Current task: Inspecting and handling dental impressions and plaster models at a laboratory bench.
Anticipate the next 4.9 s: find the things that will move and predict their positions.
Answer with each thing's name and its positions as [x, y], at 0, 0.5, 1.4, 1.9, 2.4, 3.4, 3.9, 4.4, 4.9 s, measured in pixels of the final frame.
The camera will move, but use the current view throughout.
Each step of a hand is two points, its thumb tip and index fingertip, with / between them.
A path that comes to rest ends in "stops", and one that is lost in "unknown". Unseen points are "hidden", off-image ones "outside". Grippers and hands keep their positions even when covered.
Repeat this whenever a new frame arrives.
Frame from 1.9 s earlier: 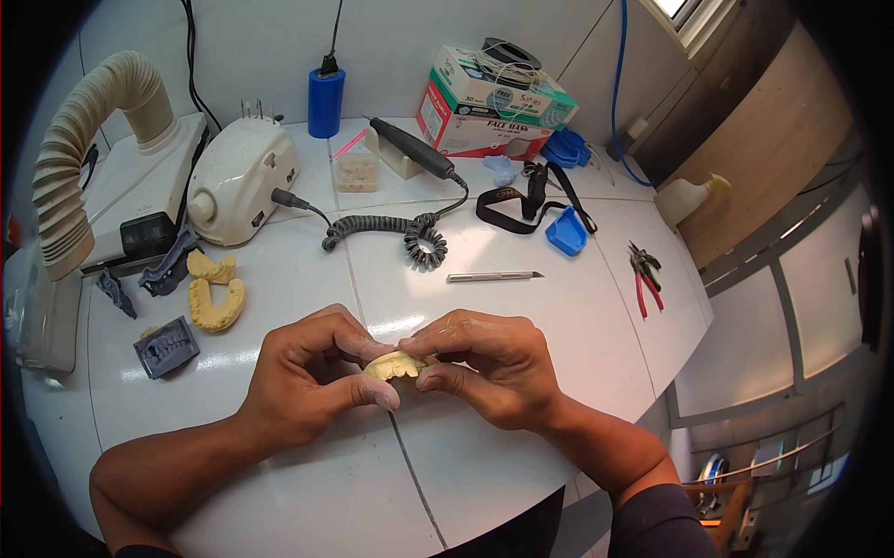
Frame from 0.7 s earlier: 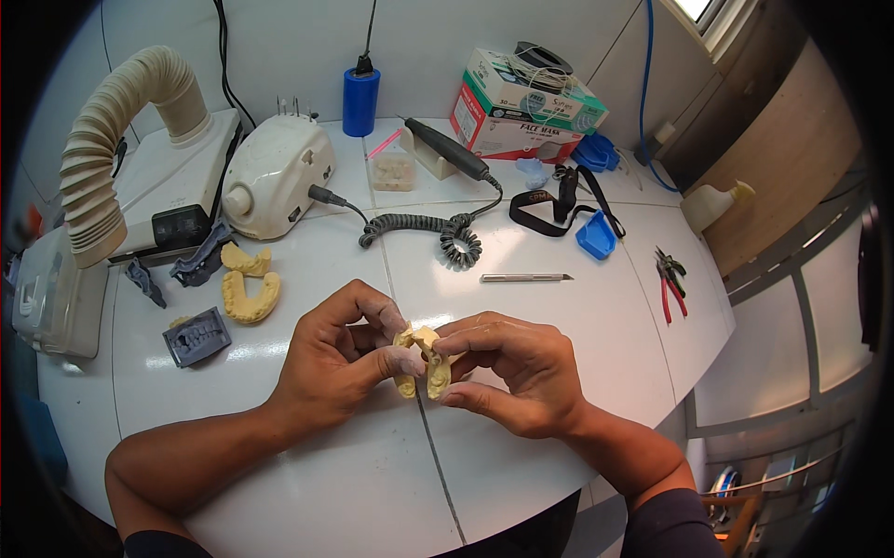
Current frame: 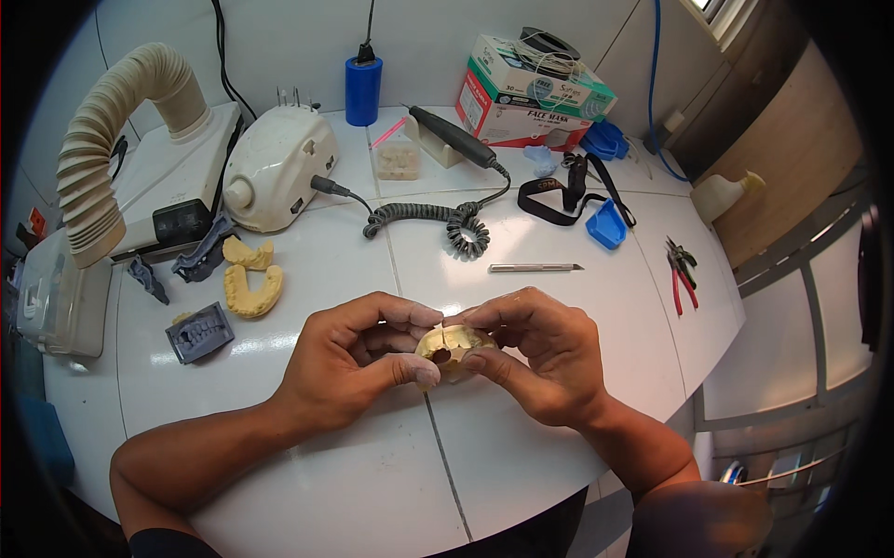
narrow yellow plaster dental cast half: [430, 345] [430, 349] [430, 351] [429, 349] [430, 350] [439, 377] stops
wide yellow plaster dental cast half: [465, 339] [462, 341] [460, 342] [460, 340] [459, 342] [460, 366] stops
left hand: [431, 366]/[433, 319] [430, 377]/[441, 335] [427, 380]/[440, 338] [429, 376]/[441, 336] [427, 374]/[442, 338] [427, 383]/[446, 353] [428, 386]/[436, 365] [425, 388]/[438, 361] [433, 389]/[440, 352]
right hand: [469, 359]/[462, 320] [469, 358]/[465, 318] [467, 357]/[463, 320] [470, 353]/[464, 318] [468, 357]/[464, 321] [476, 372]/[467, 361] [476, 376]/[471, 363] [475, 374]/[468, 361] [475, 373]/[467, 351]

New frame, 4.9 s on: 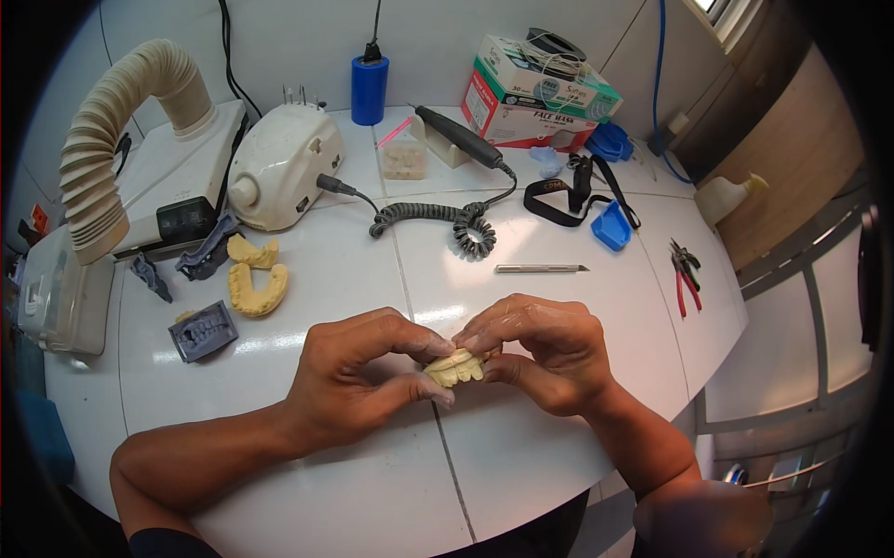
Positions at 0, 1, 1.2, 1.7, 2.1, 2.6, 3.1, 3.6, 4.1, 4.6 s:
narrow yellow plaster dental cast half: [440, 372] [436, 366] [434, 367] [433, 358] [429, 368] [428, 365] [428, 365] [426, 365] [427, 363] [429, 344]
wide yellow plaster dental cast half: [467, 364] [465, 358] [463, 358] [460, 350] [461, 351] [462, 348] [459, 346] [457, 344] stops
left hand: [435, 389]/[443, 351] [437, 389]/[443, 352] [438, 389]/[442, 356] [441, 384]/[435, 350] [443, 372]/[438, 352] [442, 371]/[439, 349] [438, 368]/[436, 345] stops
right hand: [478, 372]/[471, 350] [476, 372]/[472, 344] [473, 373]/[469, 346] [472, 368]/[467, 342] [475, 356]/[459, 334] [475, 351]/[461, 334] stops

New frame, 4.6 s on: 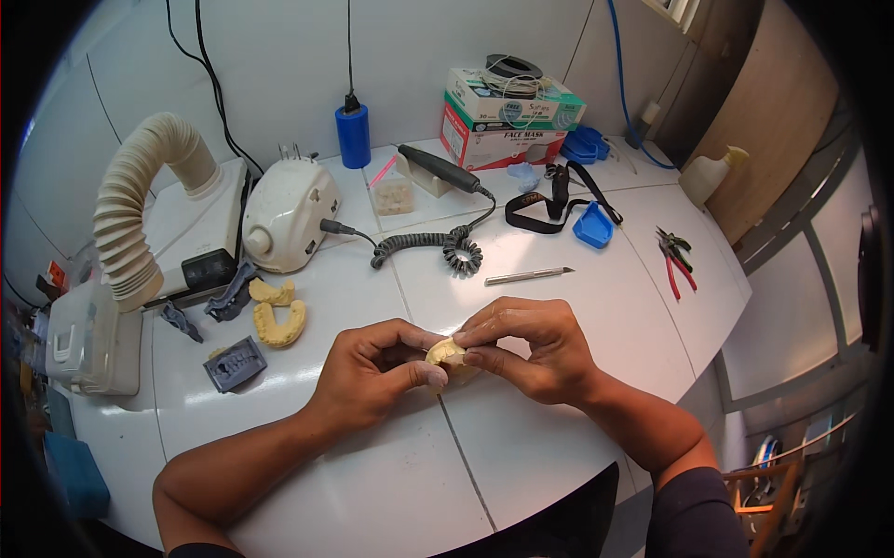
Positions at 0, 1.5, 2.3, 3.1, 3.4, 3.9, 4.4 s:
narrow yellow plaster dental cast half: [436, 356] [475, 457] [481, 456] stops
wide yellow plaster dental cast half: [454, 352] [509, 445] [512, 441] stops
left hand: [442, 379]/[442, 352] [466, 501]/[480, 422] [470, 493]/[487, 427] [474, 492]/[498, 426] stops
right hand: [470, 356]/[460, 344] [507, 458]/[521, 426] [519, 449]/[522, 427] stops

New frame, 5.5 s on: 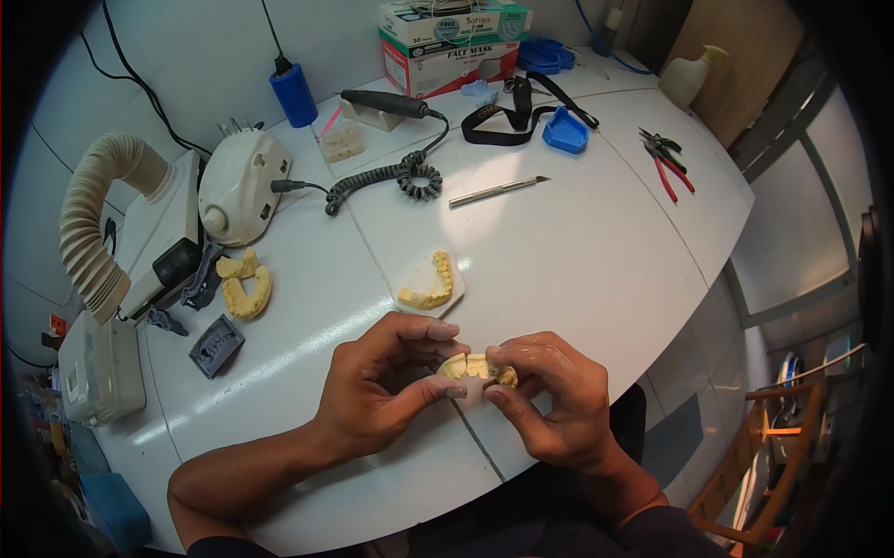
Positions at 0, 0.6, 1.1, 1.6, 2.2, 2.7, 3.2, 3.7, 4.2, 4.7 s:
narrow yellow plaster dental cast half: [453, 368] [460, 379] [461, 379] [462, 382] [459, 390] [462, 391] [464, 388] [463, 392] [468, 404] [452, 387]
wide yellow plaster dental cast half: [487, 368] [488, 371] [488, 371] [489, 374] [489, 386] [487, 385] [487, 383] [486, 384] [489, 388] [493, 390]
left hand: [452, 387]/[450, 332] [458, 393]/[464, 364] [461, 397]/[466, 364] [462, 401]/[467, 368] [458, 410]/[472, 371] [455, 408]/[473, 375] [461, 407]/[472, 373] [455, 407]/[471, 376] [461, 416]/[466, 396] [462, 415]/[471, 405]
right hand: [493, 384]/[494, 352] [501, 378]/[499, 351] [502, 378]/[499, 354] [504, 379]/[500, 356] [502, 388]/[498, 367] [499, 390]/[497, 370] [499, 394]/[499, 370] [498, 389]/[496, 371] [499, 392]/[497, 380] [505, 395]/[498, 396]

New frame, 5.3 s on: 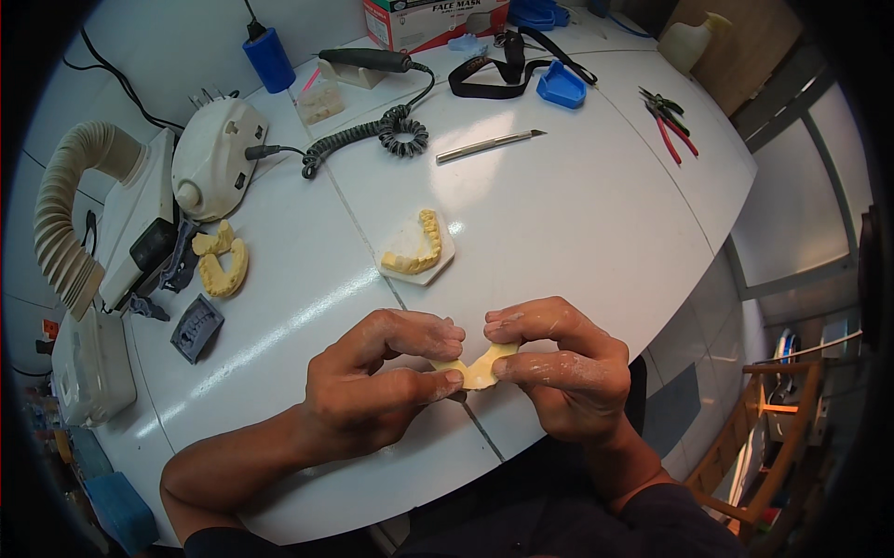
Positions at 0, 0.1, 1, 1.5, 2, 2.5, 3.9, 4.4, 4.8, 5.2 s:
wide yellow plaster dental cast half: [487, 365] [488, 365] [480, 350] [479, 346] [480, 347] [479, 344] [482, 354] [480, 349] [478, 348] [479, 357]
left hand: [450, 390]/[457, 387] [452, 390]/[457, 386] [453, 387]/[467, 333] [450, 374]/[463, 330] [454, 387]/[465, 331] [449, 379]/[454, 337] [450, 379]/[462, 333] [452, 377]/[446, 342] [455, 380]/[448, 340] [453, 389]/[451, 349]
right hand: [505, 367]/[494, 370] [505, 367]/[494, 370] [494, 367]/[493, 332] [492, 367]/[487, 323] [492, 365]/[486, 327] [492, 365]/[484, 325] [502, 361]/[484, 327] [501, 361]/[482, 328] [501, 357]/[483, 326] [502, 362]/[480, 335]

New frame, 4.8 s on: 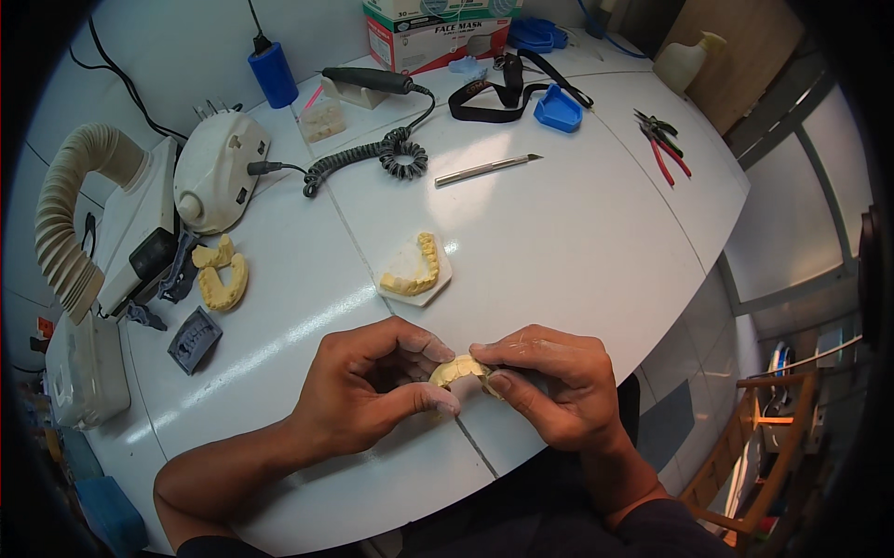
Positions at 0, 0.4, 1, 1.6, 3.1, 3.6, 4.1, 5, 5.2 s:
left hand: [450, 399]/[444, 360] [449, 408]/[446, 369] [445, 404]/[449, 365] [444, 403]/[447, 364] [452, 399]/[440, 374] [452, 397]/[444, 376] [448, 404]/[445, 373] [450, 409]/[455, 373] [455, 417]/[449, 379]

